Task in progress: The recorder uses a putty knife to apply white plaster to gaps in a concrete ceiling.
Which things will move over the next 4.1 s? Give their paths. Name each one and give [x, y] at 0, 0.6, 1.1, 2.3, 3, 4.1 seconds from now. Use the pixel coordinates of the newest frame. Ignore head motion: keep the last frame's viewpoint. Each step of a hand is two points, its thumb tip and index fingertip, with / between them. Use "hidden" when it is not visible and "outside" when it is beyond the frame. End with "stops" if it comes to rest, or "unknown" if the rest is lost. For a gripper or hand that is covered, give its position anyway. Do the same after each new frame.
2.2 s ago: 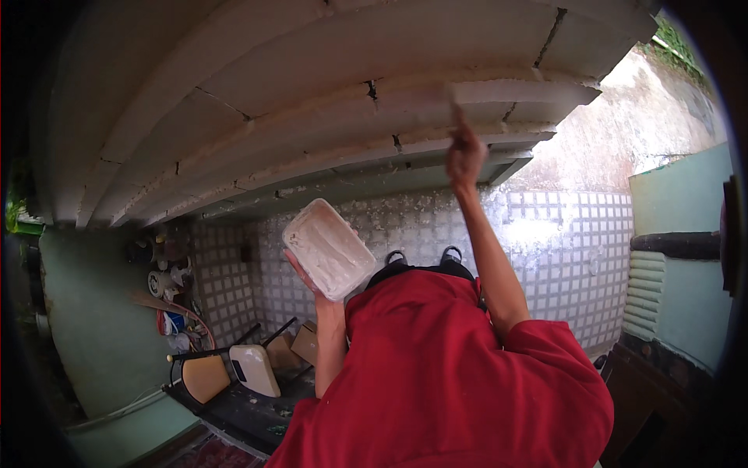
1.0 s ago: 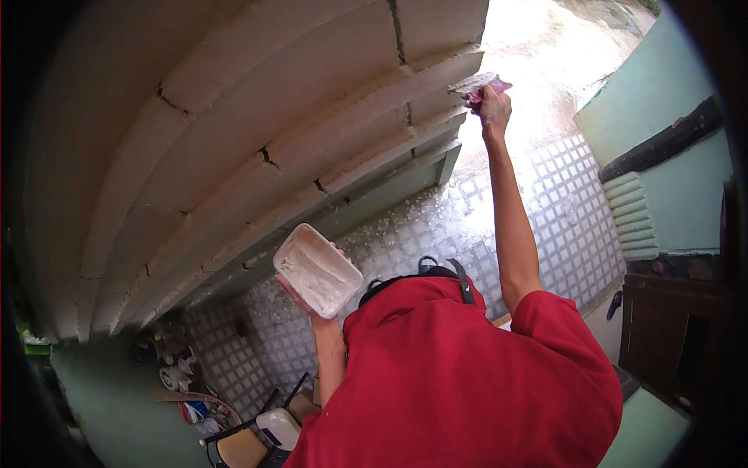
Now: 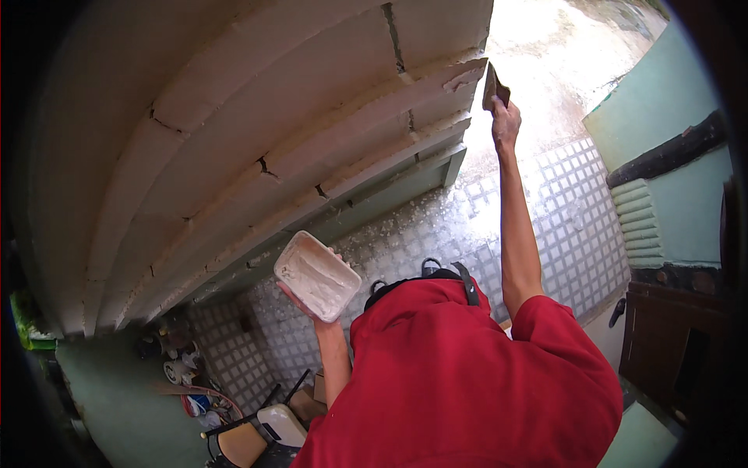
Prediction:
white plastic plaster tray: [318, 276] [316, 270] [317, 276] [324, 270] [327, 263] [327, 279]
wide red putty knife: [494, 89] [420, 102] [480, 87] [457, 82] [452, 87] [449, 92]
left hand: [276, 286]/[308, 248] [273, 276]/[308, 239] [276, 285]/[308, 246] [283, 278]/[316, 241] [283, 271]/[319, 234] [285, 287]/[317, 248]
right hand: [492, 97]/[487, 103] [441, 127]/[431, 103] [476, 101]/[476, 78] [462, 101]/[458, 79] [459, 103]/[458, 82] [451, 113]/[450, 90]

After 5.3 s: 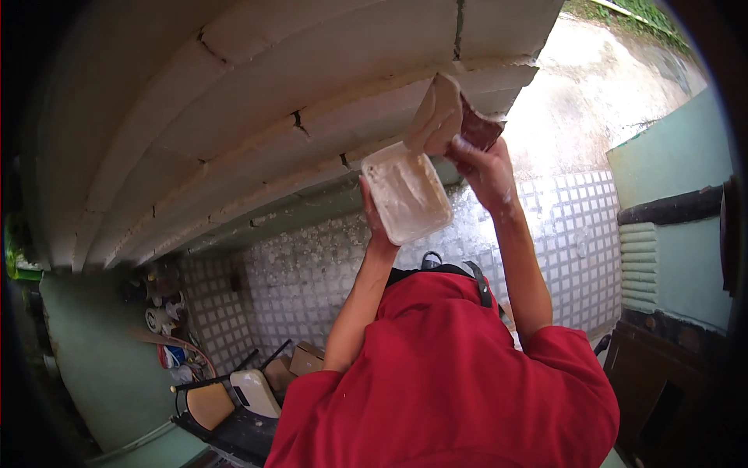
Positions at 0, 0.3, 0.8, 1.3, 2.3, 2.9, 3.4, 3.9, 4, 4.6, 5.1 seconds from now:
white plastic plaster tray: [406, 193] [409, 197] [411, 205] [414, 216] [438, 246] [432, 260] [427, 273] [427, 278] [428, 276] [434, 261] [449, 215]
wide red putty knife: [451, 121] [464, 157] [432, 185] [443, 203] [511, 172] [496, 99] [490, 116] [488, 104] [491, 113] [489, 136] [502, 194]
left hand: [353, 182]/[394, 160] [358, 177]/[401, 164] [361, 179]/[407, 164] [364, 188]/[420, 177] [393, 232]/[444, 214] [396, 249]/[437, 236] [391, 263]/[433, 250] [389, 269]/[429, 255] [390, 267]/[430, 253] [396, 251]/[428, 235] [415, 207]/[438, 192]
right hand: [457, 139]/[449, 123] [465, 176]/[458, 150] [444, 206]/[430, 179] [457, 224]/[444, 200] [510, 182]/[509, 170] [488, 112]/[490, 99] [489, 125]/[483, 110] [483, 114]/[480, 101] [485, 121]/[482, 108] [497, 152]/[490, 134] [508, 200]/[507, 196]

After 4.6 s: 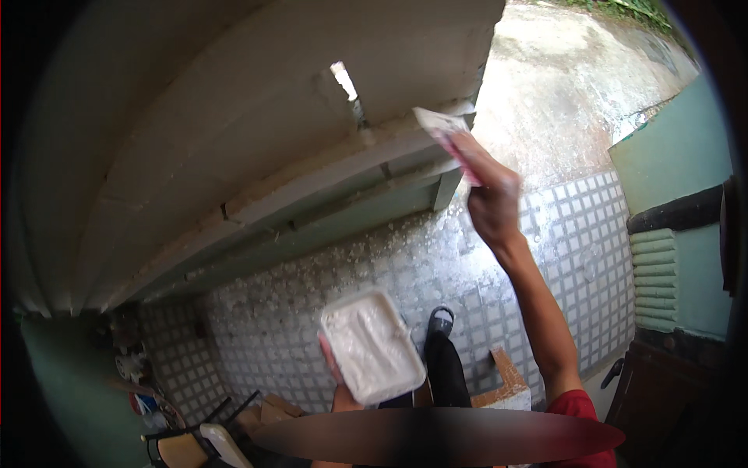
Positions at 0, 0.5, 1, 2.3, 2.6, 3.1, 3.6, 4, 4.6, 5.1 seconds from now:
white plastic plaster tray: [372, 347] [379, 290] [394, 303] [418, 291] [420, 287] [408, 267] [408, 244] [411, 235] [390, 271] [369, 316]
wide red putty knife: [448, 137] [471, 261] [431, 295] [427, 297] [435, 288] [461, 250] [488, 193] [456, 245] [437, 72] [442, 92]
left hand: [312, 336]/[362, 308] [311, 285]/[363, 247] [329, 288]/[384, 255] [364, 267]/[420, 253] [362, 261]/[421, 248] [342, 251]/[399, 224] [336, 230]/[389, 198] [339, 220]/[401, 192] [329, 262]/[373, 237] [315, 308]/[355, 286]
right hand: [466, 165]/[450, 133] [484, 279]/[483, 265] [448, 300]/[446, 291] [436, 301]/[436, 298] [451, 295]/[450, 286] [476, 270]/[469, 255] [502, 223]/[485, 197] [481, 258]/[469, 238] [436, 101]/[437, 80] [431, 113]/[437, 95]

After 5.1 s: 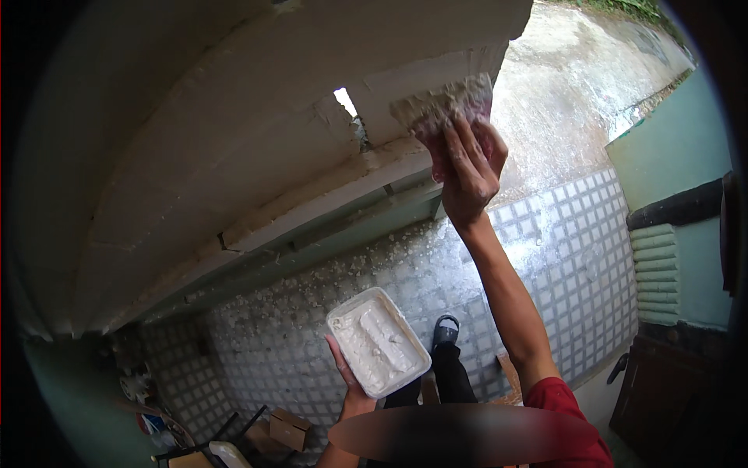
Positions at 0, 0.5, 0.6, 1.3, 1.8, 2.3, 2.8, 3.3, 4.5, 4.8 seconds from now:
white plastic plaster tray: [378, 342] [379, 350] [378, 354] [375, 363] [363, 371] [360, 373] [359, 378] [355, 381] stops
wide red putty knife: [444, 115] [428, 102] [400, 86] [424, 122] [457, 147] [416, 106] [428, 123] [429, 152] [458, 79] [436, 107]
left hand: [323, 337]/[361, 312] [319, 346]/[364, 319] [323, 348]/[366, 322] [317, 360]/[365, 331] [303, 369]/[359, 337] [299, 372]/[355, 339] [298, 375]/[354, 342] [296, 382]/[349, 346] [296, 386]/[352, 351] [298, 385]/[355, 350]
right hand: [433, 137]/[439, 118] [424, 134]/[417, 111] [401, 114]/[392, 87] [418, 152]/[412, 131] [459, 147]/[450, 146] [424, 118]/[415, 138] [418, 134]/[405, 150] [421, 150]/[401, 155] [456, 97]/[456, 66] [421, 133]/[415, 109]

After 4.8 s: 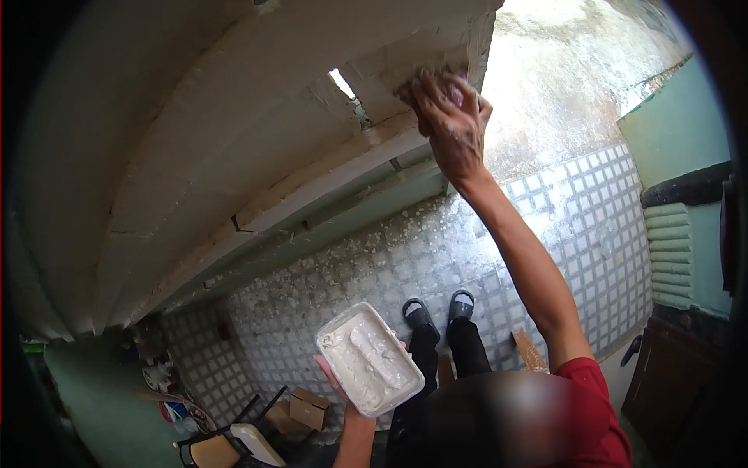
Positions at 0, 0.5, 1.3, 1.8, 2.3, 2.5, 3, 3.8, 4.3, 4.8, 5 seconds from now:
white plastic plaster tray: [369, 359] [372, 361] [367, 365] [366, 368] [368, 366] [366, 369] [367, 369] [360, 378] [361, 382] [356, 388] [346, 390]
wide red putty knife: [431, 84] [417, 95] [495, 80] [393, 89] [493, 61] [449, 66] [438, 86] [409, 108] [407, 77] [377, 163] [358, 170]
left hand: [311, 360]/[366, 323] [313, 362]/[367, 325] [308, 367]/[365, 330] [308, 367]/[364, 332] [309, 365]/[364, 330] [308, 369]/[361, 333] [308, 369]/[365, 334] [305, 383]/[354, 344] [305, 386]/[356, 349] [302, 391]/[351, 355] unknown
right hand: [419, 110]/[411, 87] [402, 122]/[396, 100] [492, 103]/[489, 75] [417, 140]/[394, 93] [502, 93]/[497, 41] [456, 97]/[445, 43] [446, 130]/[437, 74] [434, 146]/[420, 93] [428, 125]/[411, 72] [383, 165]/[370, 154] [369, 164]/[356, 163]

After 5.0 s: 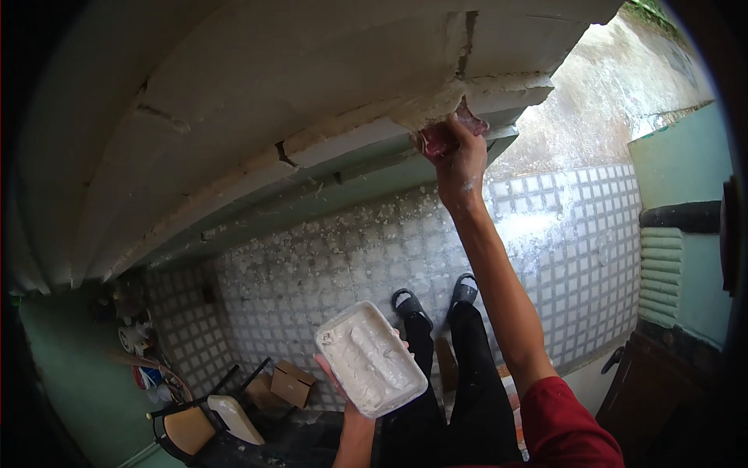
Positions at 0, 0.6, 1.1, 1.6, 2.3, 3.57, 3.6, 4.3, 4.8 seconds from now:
white plastic plaster tray: [380, 358] [343, 362] [350, 362] [350, 361] [342, 361] [346, 360] [345, 361] [340, 363] [339, 363]
wide red putty knife: [439, 118] [410, 66] [425, 85] [447, 91] [427, 52] [406, 78] [403, 84] [403, 101] [407, 99]
right hand: [453, 114]/[438, 111] [410, 50]/[394, 62] [421, 74]/[406, 84] [442, 84]/[427, 91] [428, 86]/[435, 55] [393, 98]/[388, 73] [393, 110]/[389, 86] [406, 127]/[401, 109] [401, 92]/[391, 98]

